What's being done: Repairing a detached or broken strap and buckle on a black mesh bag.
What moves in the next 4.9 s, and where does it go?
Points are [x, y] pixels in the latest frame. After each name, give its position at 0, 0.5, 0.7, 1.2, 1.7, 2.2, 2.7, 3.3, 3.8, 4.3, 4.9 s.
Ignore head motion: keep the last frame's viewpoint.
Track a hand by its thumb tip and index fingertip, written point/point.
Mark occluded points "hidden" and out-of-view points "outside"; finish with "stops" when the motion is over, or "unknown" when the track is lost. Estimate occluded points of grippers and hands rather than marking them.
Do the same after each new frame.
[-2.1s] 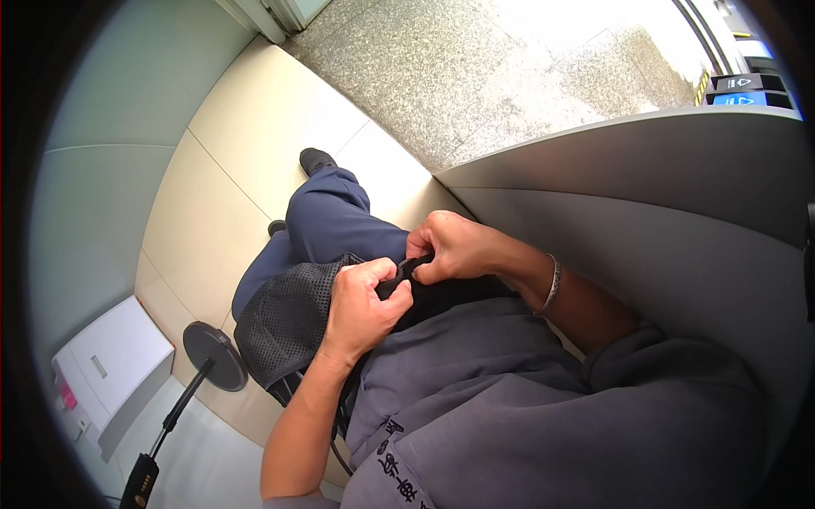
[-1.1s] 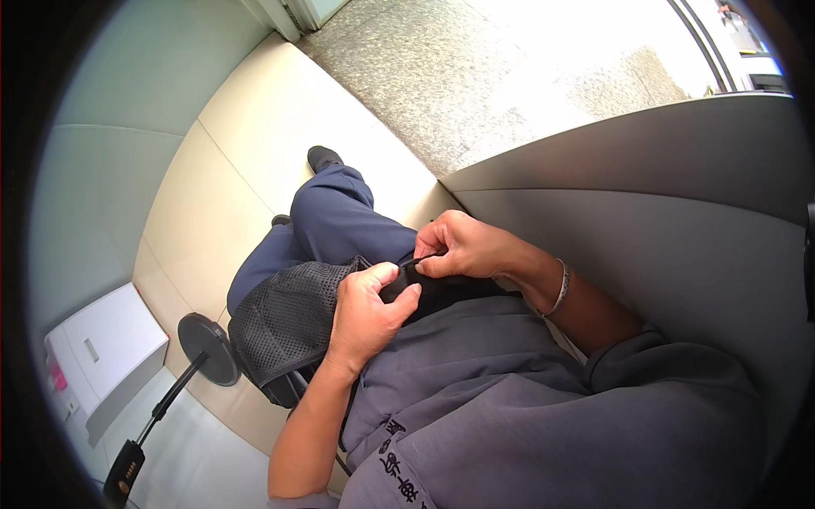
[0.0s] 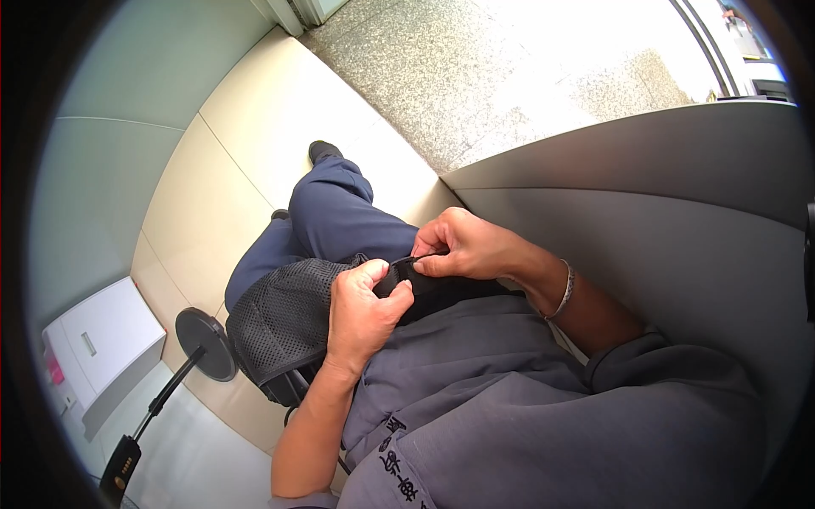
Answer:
left hand: [406, 284]/[390, 294] [407, 289]/[385, 298] [406, 288]/[386, 297] [414, 299]/[392, 295] [408, 302]/[397, 297] [408, 304]/[400, 297] [406, 297]/[401, 293] [404, 279]/[392, 290] [403, 286]/[401, 289] stops
right hand: [419, 271]/[424, 272] [417, 278]/[428, 275] [427, 285]/[434, 281] [423, 282]/[429, 282] [433, 289]/[437, 286] [429, 293]/[428, 287] [423, 285]/[431, 281] [421, 287]/[427, 281] [422, 285]/[429, 283] [424, 291]/[427, 288] [418, 274]/[426, 277]

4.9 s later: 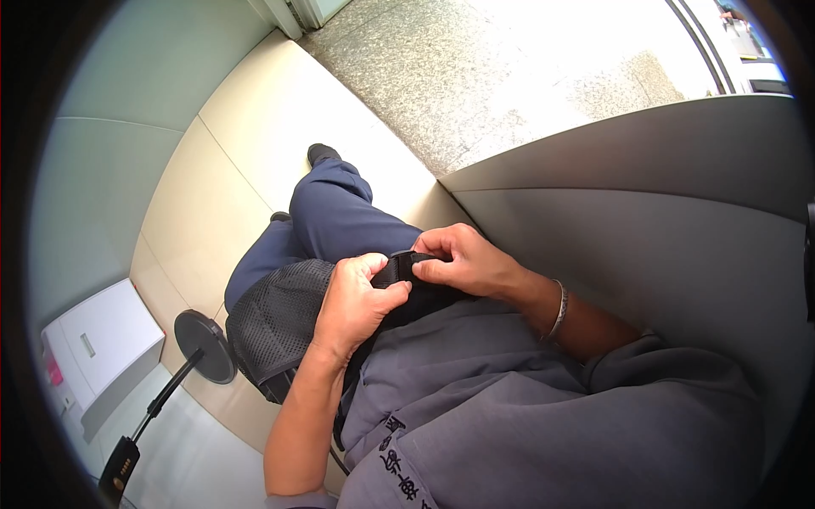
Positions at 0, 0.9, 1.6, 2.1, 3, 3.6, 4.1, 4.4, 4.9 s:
left hand: [406, 285]/[394, 288] [395, 278]/[400, 284] [397, 285]/[399, 274] [398, 279]/[397, 271] [401, 276]/[402, 273] [400, 271]/[402, 271] [401, 270]/[400, 275] stops
right hand: [417, 271]/[425, 274] [420, 266]/[425, 270] [416, 281]/[420, 281] [418, 274]/[422, 276] [424, 265]/[423, 265] [425, 259]/[426, 248] [426, 270]/[431, 257] [427, 267]/[432, 253] [414, 268]/[423, 251]

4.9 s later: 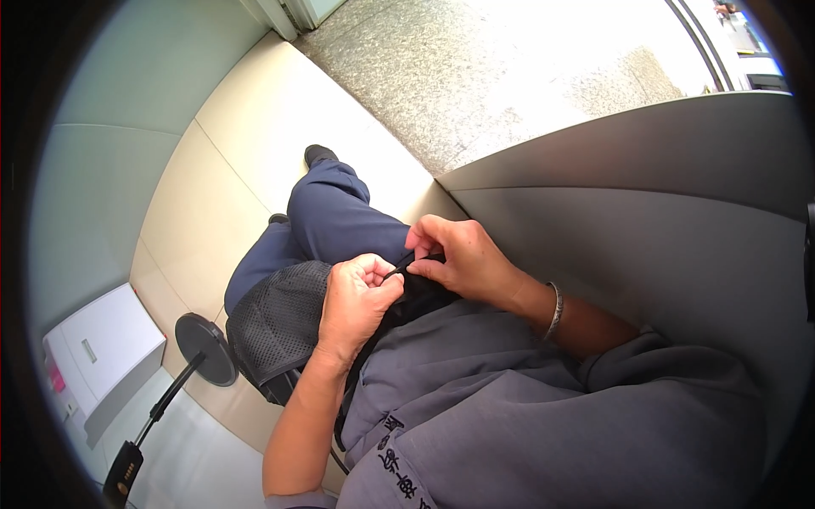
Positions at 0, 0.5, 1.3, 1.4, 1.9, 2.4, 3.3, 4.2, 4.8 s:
black bag strap with plastic buckle: [406, 272] [405, 280] [403, 281] [403, 280] [396, 270] [377, 262] [377, 258] [388, 264] [392, 268]
left hand: [399, 277]/[397, 279] [396, 278]/[396, 278] [397, 280]/[401, 276] [397, 280]/[400, 277] [406, 281]/[396, 278] [378, 270]/[383, 267] [382, 266]/[374, 274] [391, 278]/[379, 248] [409, 285]/[386, 239]
right hand: [410, 268]/[419, 251] [423, 273]/[429, 262] [420, 276]/[423, 264] [417, 279]/[423, 265] [407, 270]/[414, 261] [394, 250]/[392, 256] [393, 263]/[398, 249] [403, 261]/[402, 245] [402, 260]/[400, 262]

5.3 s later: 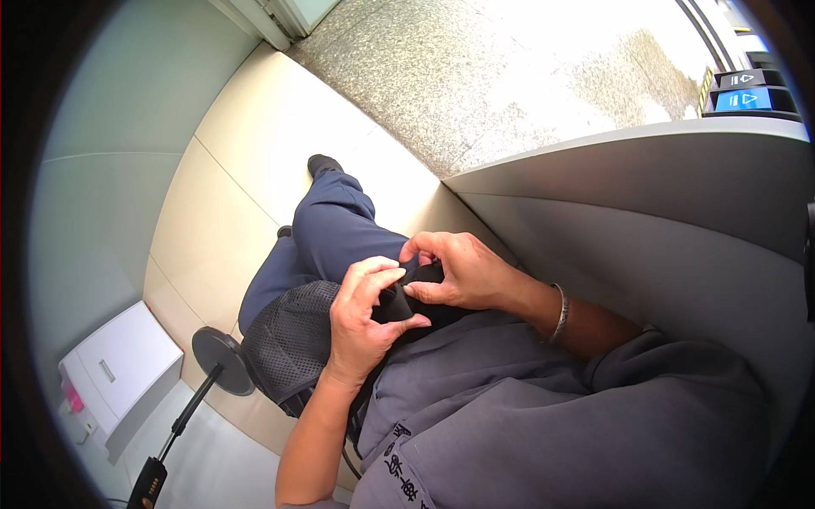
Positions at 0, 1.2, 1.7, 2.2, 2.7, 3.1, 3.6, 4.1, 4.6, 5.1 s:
left hand: [429, 321]/[402, 272] [426, 330]/[399, 276] [423, 324]/[396, 276] [425, 331]/[404, 279] [419, 323]/[400, 273] [414, 317]/[399, 267] [413, 317]/[399, 271] [415, 317]/[399, 269] [409, 308]/[396, 270] [413, 314]/[398, 267]
right hand: [415, 286]/[416, 263] [417, 284]/[421, 270] [417, 295]/[424, 281] [418, 299]/[421, 287] [410, 288]/[417, 277] [405, 286]/[418, 275] [414, 283]/[427, 276] [407, 281]/[415, 266] [410, 291]/[411, 283] [413, 291]/[411, 284]

